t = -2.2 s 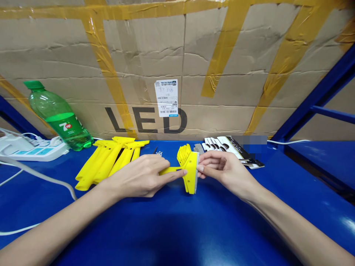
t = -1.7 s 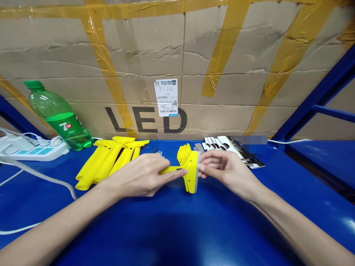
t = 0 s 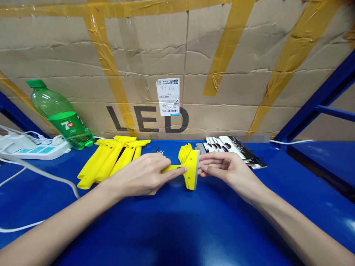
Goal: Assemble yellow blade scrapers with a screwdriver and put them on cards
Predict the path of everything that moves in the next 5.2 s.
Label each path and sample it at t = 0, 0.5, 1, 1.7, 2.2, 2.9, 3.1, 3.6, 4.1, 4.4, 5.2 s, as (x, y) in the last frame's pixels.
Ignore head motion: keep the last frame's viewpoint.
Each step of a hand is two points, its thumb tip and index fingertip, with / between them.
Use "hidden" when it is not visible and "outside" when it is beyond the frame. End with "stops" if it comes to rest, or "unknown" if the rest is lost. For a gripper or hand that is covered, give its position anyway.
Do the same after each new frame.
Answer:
yellow blade scraper: (173, 168) (176, 172) (176, 172) (176, 171) (174, 171) (135, 153) (126, 155) (128, 158) (153, 161) (156, 158) (152, 159)
left hand: (168, 173)/(186, 169) (171, 175)/(189, 172) (169, 176)/(191, 171) (168, 175)/(189, 171) (168, 174)/(188, 171) (137, 155)/(149, 149) (129, 158)/(142, 151) (130, 161)/(144, 155) (154, 164)/(166, 159) (158, 161)/(168, 157) (155, 163)/(167, 155)
right hand: (198, 167)/(197, 160) (194, 171)/(194, 170) (194, 170)/(197, 171) (197, 168)/(200, 169) (196, 167)/(198, 167) (171, 160)/(167, 162) (165, 163)/(164, 163) (162, 164)/(160, 164) (174, 163)/(179, 171) (180, 164)/(178, 170) (179, 169)/(178, 178)

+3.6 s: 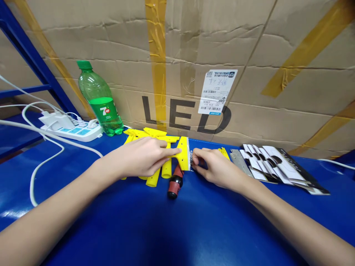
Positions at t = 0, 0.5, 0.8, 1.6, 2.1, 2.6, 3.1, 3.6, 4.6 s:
yellow blade scraper: (165, 154) (196, 163) (200, 160) (197, 161) (196, 164) (195, 165) (194, 162) (200, 165) (170, 152)
small metal nut: hidden (218, 169) (223, 168) hidden hidden hidden (212, 169) (219, 179) (186, 160)
left hand: (169, 159)/(180, 153) (200, 167)/(209, 163) (205, 165)/(212, 161) (202, 167)/(211, 158) (200, 169)/(213, 162) (201, 170)/(211, 164) (195, 165)/(208, 160) (189, 168)/(215, 167) (168, 157)/(185, 154)
right hand: (198, 166)/(199, 166) (226, 171)/(235, 183) (235, 174)/(231, 181) (235, 181)/(235, 192) (228, 183)/(231, 196) (229, 184)/(228, 194) (221, 189)/(227, 161) (226, 171)/(226, 145) (206, 153)/(207, 146)

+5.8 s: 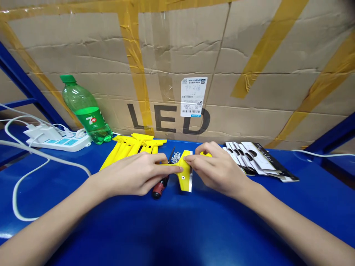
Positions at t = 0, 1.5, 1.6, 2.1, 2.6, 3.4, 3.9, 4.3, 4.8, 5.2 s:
yellow blade scraper: hidden (186, 165) (184, 160) (145, 176) (145, 181) (147, 186) (149, 191) (149, 191) (150, 187) (142, 175)
small silver screw: hidden hidden hidden (182, 168) (184, 170) (189, 160) (185, 166) (188, 166) hidden hidden
right hand: (195, 162)/(193, 171) (206, 164)/(208, 167) (206, 152)/(204, 159) (187, 169)/(185, 168) (191, 172)/(188, 173) (191, 161)/(201, 164) (190, 165)/(199, 171) (187, 166)/(193, 152) (185, 158)/(185, 151) (186, 166)/(183, 164)

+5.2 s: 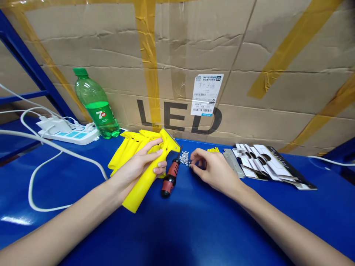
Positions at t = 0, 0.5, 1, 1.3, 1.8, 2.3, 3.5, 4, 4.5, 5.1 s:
yellow blade scraper: (151, 173) (152, 178) (162, 193) (164, 194) (163, 194) (163, 194) (163, 198) (159, 188) (147, 167) (153, 174)
red and black screwdriver: (171, 174) (171, 174) hidden hidden hidden hidden hidden hidden (170, 176) (222, 162)
small silver screw: hidden hidden (199, 167) (201, 170) (202, 171) (202, 170) (204, 174) (194, 162) (173, 145) (181, 148)
small silver screw: hidden (190, 166) (194, 155) (194, 158) (193, 161) hidden hidden (186, 150) (164, 134) (172, 138)
left hand: (162, 152)/(163, 139) (168, 155)/(168, 141) (183, 169)/(184, 154) (186, 172)/(186, 158) (185, 171)/(188, 159) (184, 172)/(187, 159) (186, 174)/(189, 163) (177, 165)/(179, 149) (158, 147)/(159, 133) (168, 151)/(169, 136)
right hand: (195, 166)/(192, 164) (195, 164)/(195, 165) (200, 156)/(213, 160) (201, 158)/(212, 162) (193, 158)/(203, 147) (192, 159)/(194, 149) (195, 162)/(196, 152) (203, 146)/(203, 146) (166, 177)/(165, 186) (220, 171)/(222, 165)

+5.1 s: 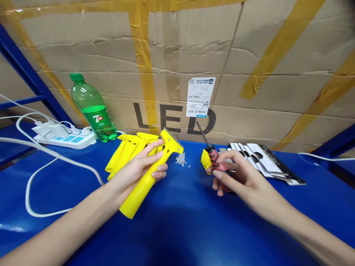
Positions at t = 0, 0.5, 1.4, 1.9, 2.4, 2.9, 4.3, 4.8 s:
yellow blade scraper: (150, 176) (177, 183) (174, 196) (178, 196) (182, 199) (183, 206) (174, 195) (173, 198)
red and black screwdriver: (216, 161) (264, 181) (252, 188) (255, 183) (247, 176) (252, 181) (241, 171) (240, 170)
small silver screw: (177, 149) (203, 158) (202, 168) (202, 167) (200, 163) (204, 169) (196, 163) (196, 164)
small silver screw: (169, 140) (193, 148) (192, 158) (194, 159) (196, 160) (198, 161) hidden hidden
left hand: (164, 153)/(165, 138) (191, 163)/(188, 147) (193, 172)/(187, 156) (197, 172)/(190, 160) (200, 173)/(190, 159) (200, 175)/(191, 163) (197, 171)/(185, 156) (197, 171)/(183, 159)
right hand: (213, 170)/(217, 164) (261, 186)/(254, 176) (248, 195)/(243, 182) (263, 190)/(257, 179) (267, 175)/(256, 173) (277, 171)/(262, 174) (260, 174)/(252, 163) (256, 170)/(250, 165)

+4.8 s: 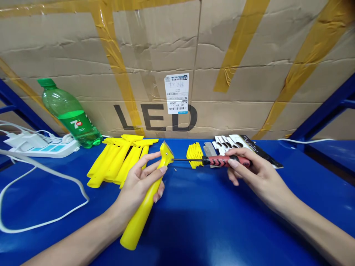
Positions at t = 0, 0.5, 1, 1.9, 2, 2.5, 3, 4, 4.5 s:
yellow blade scraper: (149, 195) (150, 198) (149, 197) (149, 200) (148, 198) (148, 200) (147, 198) (144, 196) (147, 203)
red and black screwdriver: (216, 161) (219, 165) (218, 163) (222, 165) (219, 163) (222, 166) (220, 163) (222, 167) (227, 159)
small silver screw: (172, 160) (173, 162) (174, 162) (176, 164) (174, 162) (175, 164) (174, 163) (172, 159) (177, 167)
right hand: (229, 159)/(225, 155) (234, 157)/(227, 158) (234, 161)/(228, 155) (237, 157)/(229, 155) (233, 164)/(226, 154) (238, 156)/(229, 158) (232, 165)/(228, 156) (229, 157)/(229, 174) (241, 163)/(235, 153)

